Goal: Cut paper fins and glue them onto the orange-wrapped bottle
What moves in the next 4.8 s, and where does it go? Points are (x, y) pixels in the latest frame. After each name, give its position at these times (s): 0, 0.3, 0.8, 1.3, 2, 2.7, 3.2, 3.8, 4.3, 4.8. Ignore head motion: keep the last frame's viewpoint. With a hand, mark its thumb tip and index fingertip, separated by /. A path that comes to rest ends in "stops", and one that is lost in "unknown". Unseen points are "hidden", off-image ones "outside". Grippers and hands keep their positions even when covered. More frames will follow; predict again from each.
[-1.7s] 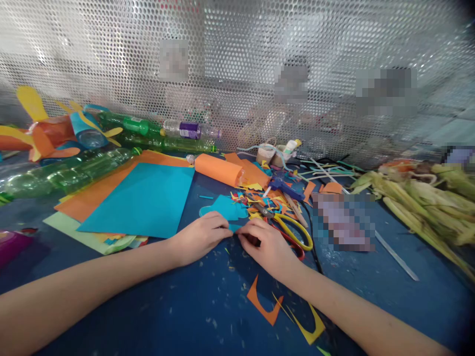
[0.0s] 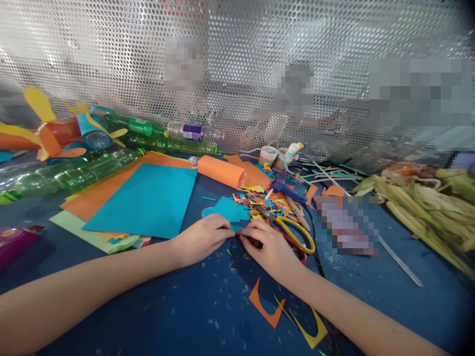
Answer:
small teal paper strip: (237, 229) (237, 230) (236, 229) (236, 229) (236, 230) (237, 229) (236, 229) (238, 227) (256, 221) (246, 229)
left hand: (229, 238)/(237, 237) (229, 238)/(236, 238) (228, 237)/(236, 238) (229, 238)/(237, 238) (230, 238)/(237, 236) (230, 237)/(238, 234) (229, 237)/(238, 234) (236, 230)/(237, 232) (235, 221)/(239, 221) (232, 238)/(245, 232)
right hand: (244, 236)/(235, 235) (244, 236)/(234, 234) (245, 238)/(234, 235) (244, 236)/(234, 234) (246, 237)/(234, 234) (245, 236)/(234, 234) (245, 235)/(233, 231) (245, 235)/(234, 231) (258, 218)/(255, 223) (249, 227)/(248, 237)

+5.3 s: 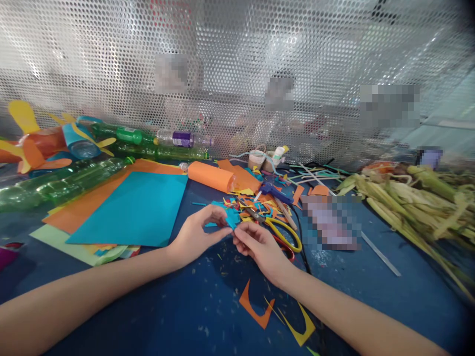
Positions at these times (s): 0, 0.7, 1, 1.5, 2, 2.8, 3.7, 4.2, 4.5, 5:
left hand: (229, 229)/(226, 220) (232, 239)/(232, 218) (231, 237)/(233, 218) (229, 234)/(232, 219) (230, 237)/(232, 216) (229, 236)/(232, 218) (228, 222)/(229, 221) (230, 228)/(229, 224) stops

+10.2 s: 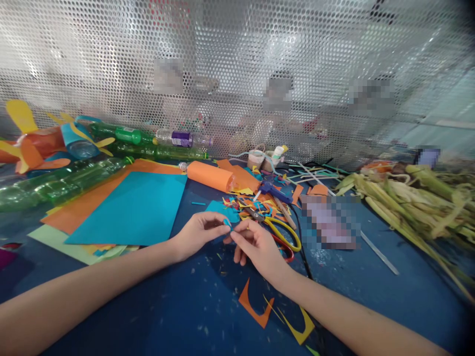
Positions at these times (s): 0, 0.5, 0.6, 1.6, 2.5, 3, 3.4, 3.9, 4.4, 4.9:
small teal paper strip: (229, 225) (228, 225) (229, 225) (220, 213) (212, 204) (214, 205) stops
blue hot glue gun: (273, 190) (273, 190) (273, 190) (272, 191) (267, 195) (247, 215) stops
left hand: (230, 229)/(231, 228) (230, 231)/(229, 228) (230, 230)/(229, 228) (223, 217)/(221, 215) (215, 205)/(212, 204) (215, 208)/(214, 207) (217, 210)/(216, 210) (217, 209)/(216, 207) (216, 209)/(216, 206) (217, 210)/(218, 210)
right hand: (232, 233)/(236, 234) (231, 233)/(234, 239) (230, 234)/(232, 239) (279, 199)/(277, 189) (256, 204)/(255, 213) (239, 224)/(248, 238) (239, 225)/(244, 235) stops

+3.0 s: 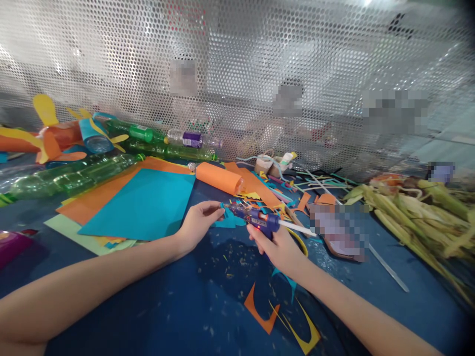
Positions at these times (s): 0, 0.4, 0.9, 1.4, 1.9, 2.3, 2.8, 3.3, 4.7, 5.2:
small teal paper strip: (224, 207) (226, 208) (225, 207) (225, 207) (226, 208) (225, 206) (220, 203) (220, 202) (239, 225) (241, 229)
blue hot glue gun: (259, 219) (259, 220) (258, 220) (258, 221) (258, 221) (257, 222) (256, 224) (274, 206) (289, 210) (289, 210)
left hand: (226, 210)/(224, 209) (227, 212)/(226, 211) (227, 211)/(226, 209) (226, 211)/(226, 208) (227, 212)/(228, 212) (227, 210)/(227, 208) (223, 206)/(221, 202) (221, 205)/(220, 201) (238, 226)/(239, 226) (240, 229)/(239, 229)
right hand: (249, 227)/(257, 242) (249, 228)/(254, 238) (248, 228)/(254, 239) (249, 228)/(254, 238) (248, 228)/(254, 238) (249, 229)/(253, 238) (248, 231)/(250, 238) (262, 213)/(264, 215) (238, 243)/(243, 229) (243, 237)/(246, 237)

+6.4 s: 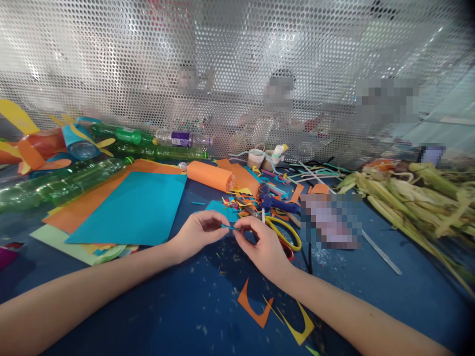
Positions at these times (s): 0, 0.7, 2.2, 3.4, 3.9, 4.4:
small teal paper strip: (229, 227) (231, 231) (232, 228) (230, 226) (230, 225) (240, 213)
left hand: (229, 230)/(229, 227) (229, 233)/(230, 231) (223, 227)/(227, 225) (226, 227)/(229, 224) (226, 228)/(222, 230) (232, 234)/(230, 238)
right hand: (238, 231)/(235, 229) (237, 233)/(232, 234) (233, 234)/(235, 225) (236, 232)/(234, 229) (237, 230)/(235, 227) (246, 218)/(243, 219)

